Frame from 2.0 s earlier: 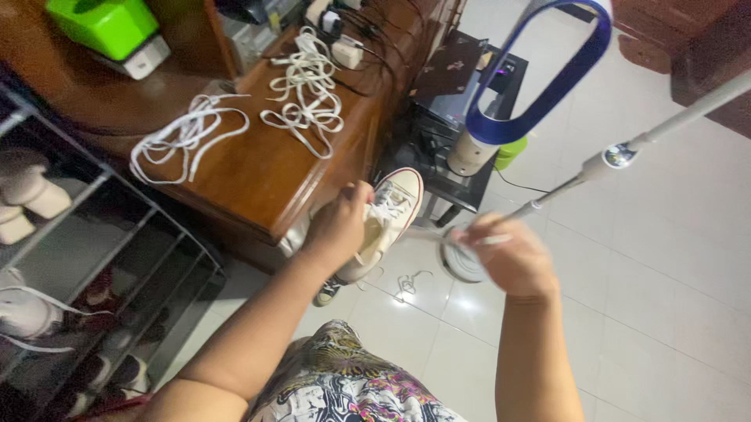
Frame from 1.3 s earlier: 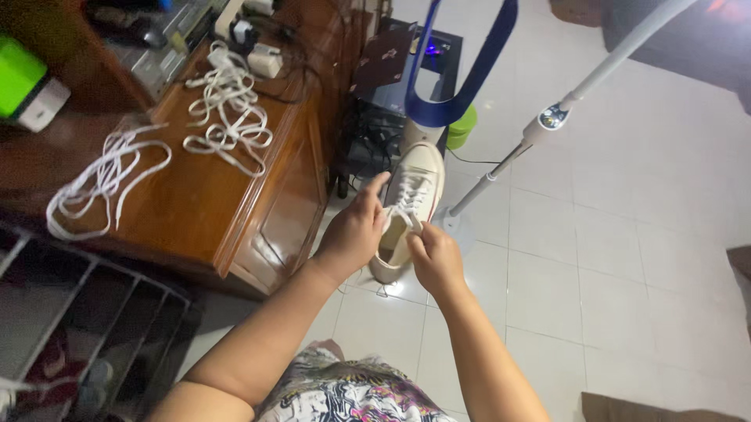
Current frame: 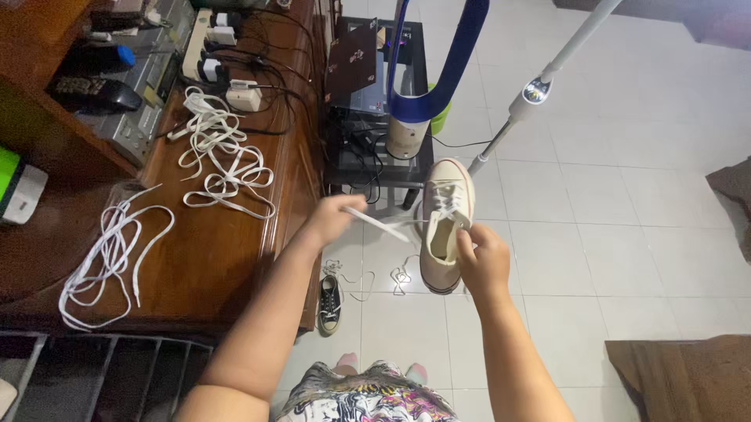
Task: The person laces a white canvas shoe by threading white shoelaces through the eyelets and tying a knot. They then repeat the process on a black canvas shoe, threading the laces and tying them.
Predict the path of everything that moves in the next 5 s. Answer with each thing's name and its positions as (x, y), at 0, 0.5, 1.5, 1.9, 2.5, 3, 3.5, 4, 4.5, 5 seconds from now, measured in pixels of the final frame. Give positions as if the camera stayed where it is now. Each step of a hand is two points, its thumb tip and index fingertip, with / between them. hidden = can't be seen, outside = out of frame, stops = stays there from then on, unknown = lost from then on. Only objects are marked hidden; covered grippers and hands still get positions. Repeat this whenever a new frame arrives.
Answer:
white canvas high-top shoe: (446, 225) (447, 226) (524, 246) (498, 255) (425, 246) (426, 232) (453, 257) (472, 217) (523, 209) (498, 193)
white shoelace: (399, 223) (443, 210) (528, 222) (544, 222) (428, 220) (424, 212) (448, 231) (435, 191) (496, 188) (512, 182)
left hand: (360, 211)/(369, 200) (450, 232)/(436, 235) (509, 231)/(496, 243) (485, 232)/(472, 241) (420, 226)/(409, 231) (420, 234)/(410, 236) (458, 240)/(448, 239) (382, 165)/(396, 149) (446, 214)/(435, 225) (512, 213)/(500, 217)
right hand: (461, 231)/(462, 235) (469, 232)/(472, 237) (558, 223)/(551, 229) (627, 207)/(614, 193) (473, 233)/(478, 214) (448, 243)/(447, 249) (477, 251)/(464, 239) (517, 238)/(503, 223) (546, 218)/(533, 202) (516, 228)/(522, 191)

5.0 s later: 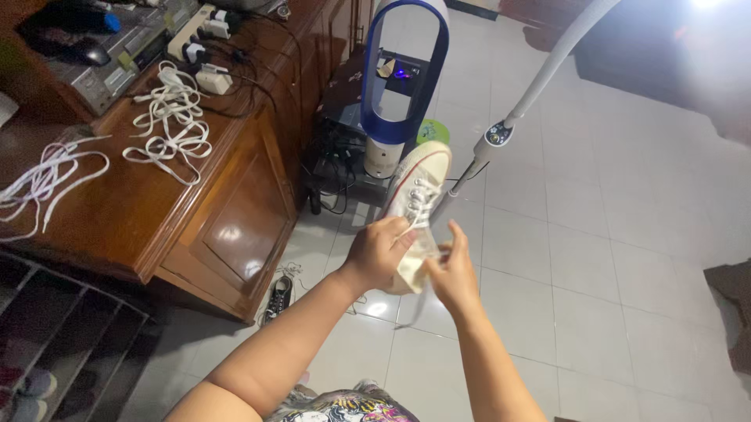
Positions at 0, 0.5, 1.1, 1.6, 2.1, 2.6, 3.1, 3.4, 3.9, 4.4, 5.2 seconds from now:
white canvas high-top shoe: (414, 213) (398, 232) (359, 224) (348, 211) (349, 197) (416, 249) (447, 290) (461, 290) (485, 294) (462, 297) (330, 304)
white shoelace: (419, 202) (413, 223) (397, 225) (385, 211) (383, 219) (426, 242) (448, 274) (464, 344) (495, 291) (467, 277) (351, 304)
left hand: (412, 232)/(405, 236) (370, 237)/(356, 245) (324, 216)/(320, 219) (313, 190)/(308, 199) (335, 191)/(329, 195) (403, 234)/(395, 231) (445, 260)/(449, 249) (484, 312)/(474, 298) (445, 270)/(462, 275) (426, 272)/(433, 271) (313, 260)/(309, 263)
right hand: (434, 254)/(449, 219) (455, 222)/(449, 224) (487, 234)/(474, 239) (460, 235)/(462, 216) (429, 286)/(434, 248) (417, 281)/(399, 259) (445, 298)/(451, 295) (476, 302)/(476, 302) (560, 281)/(555, 283) (553, 259)/(553, 257) (411, 254)/(420, 238)

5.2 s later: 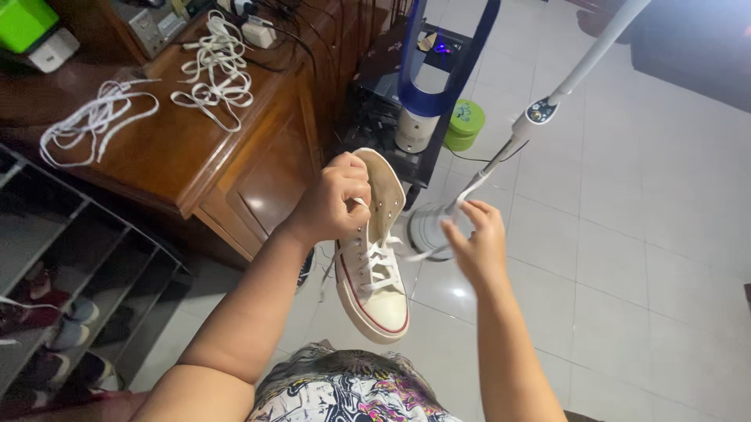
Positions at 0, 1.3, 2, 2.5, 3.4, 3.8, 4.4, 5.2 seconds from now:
white canvas high-top shoe: (373, 249) (349, 251) (386, 229) (411, 203) (399, 248) (418, 240) (405, 219) (416, 220)
white shoelace: (387, 258) (353, 235) (399, 219) (449, 196) (405, 250) (425, 237) (418, 226) (446, 215)
left hand: (361, 204)/(356, 207) (335, 233)/(343, 212) (374, 208)/(362, 208) (392, 196)/(382, 200) (396, 217)/(389, 216) (406, 216)/(400, 206) (384, 204)/(394, 206) (395, 207)/(407, 206)
right hand: (452, 216)/(464, 200) (371, 226)/(364, 218) (419, 232)/(417, 229) (561, 205)/(543, 218) (416, 247)/(402, 239) (442, 203)/(438, 206) (439, 224)/(443, 222) (510, 191)/(507, 188)

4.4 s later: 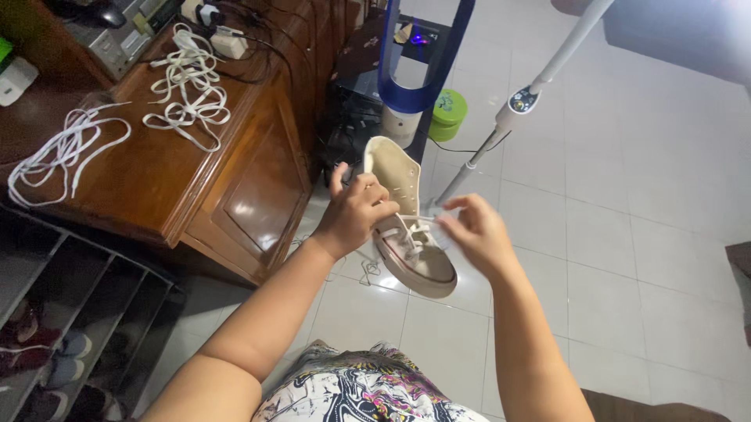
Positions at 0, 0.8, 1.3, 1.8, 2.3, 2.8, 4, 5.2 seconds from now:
white canvas high-top shoe: (405, 225) (418, 226) (397, 220) (381, 220) (350, 216) (345, 223) (452, 234) (404, 245)
white shoelace: (418, 230) (445, 216) (403, 246) (392, 231) (406, 211) (358, 247) (472, 232) (420, 222)
left hand: (382, 212)/(392, 213) (394, 216)/(407, 214) (377, 215)/(390, 213) (350, 218)/(363, 219) (319, 216)/(334, 212) (326, 216)/(341, 213) (442, 242)/(460, 233) (392, 219)/(384, 220)
right hand: (438, 225)/(442, 223) (505, 187)/(502, 184) (413, 248)/(403, 234) (437, 200)/(421, 202) (525, 175)/(502, 188) (376, 243)/(366, 231) (485, 231)/(482, 226) (466, 219)/(462, 221)

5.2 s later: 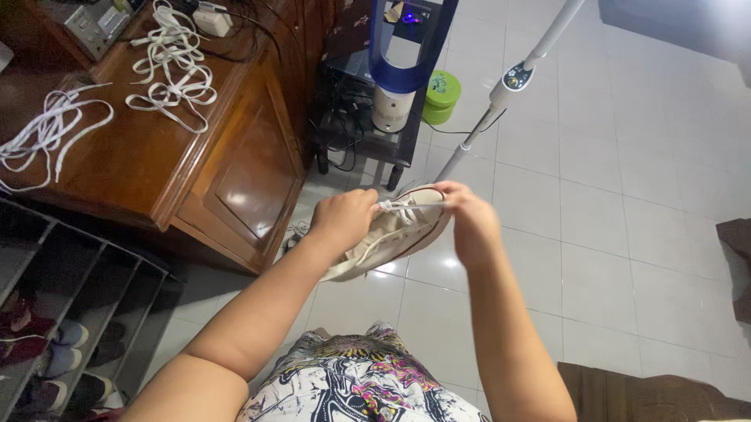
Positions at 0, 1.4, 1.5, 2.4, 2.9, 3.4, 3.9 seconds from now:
white canvas high-top shoe: (390, 232) (329, 198) (345, 206) (352, 222) (393, 232) (394, 244) (429, 233)
white shoelace: (405, 207) (359, 196) (362, 185) (362, 195) (422, 201) (451, 236) (491, 223)
left hand: (377, 205)/(370, 207) (324, 178)/(318, 181) (334, 184)/(327, 189) (347, 215)/(334, 212) (358, 235)/(363, 215) (379, 232)/(382, 218) (408, 212)/(411, 206)
right hand: (451, 204)/(447, 207) (404, 201)/(411, 195) (374, 204)/(375, 195) (382, 205)/(381, 192) (489, 198)/(475, 206) (499, 198)/(506, 197) (574, 184)/(557, 186)

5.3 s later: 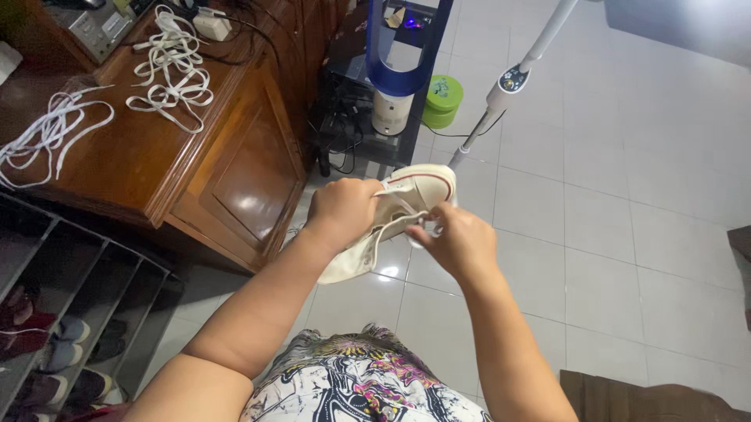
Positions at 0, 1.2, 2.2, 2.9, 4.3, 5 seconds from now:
white canvas high-top shoe: (387, 220) (388, 205) (316, 221) (112, 238) (84, 220) (56, 234)
white shoelace: (413, 213) (485, 199) (373, 292) (210, 157) (171, 153) (154, 166)
left hand: (377, 196)/(379, 194) (371, 187)/(363, 194) (305, 213)/(291, 194) (72, 223)/(77, 202) (39, 209)/(34, 194) (6, 226)/(3, 208)
right hand: (415, 228)/(435, 220) (516, 179)/(517, 193) (331, 248)/(340, 243) (182, 59)/(185, 58) (173, 134)/(169, 125) (141, 142)/(138, 137)

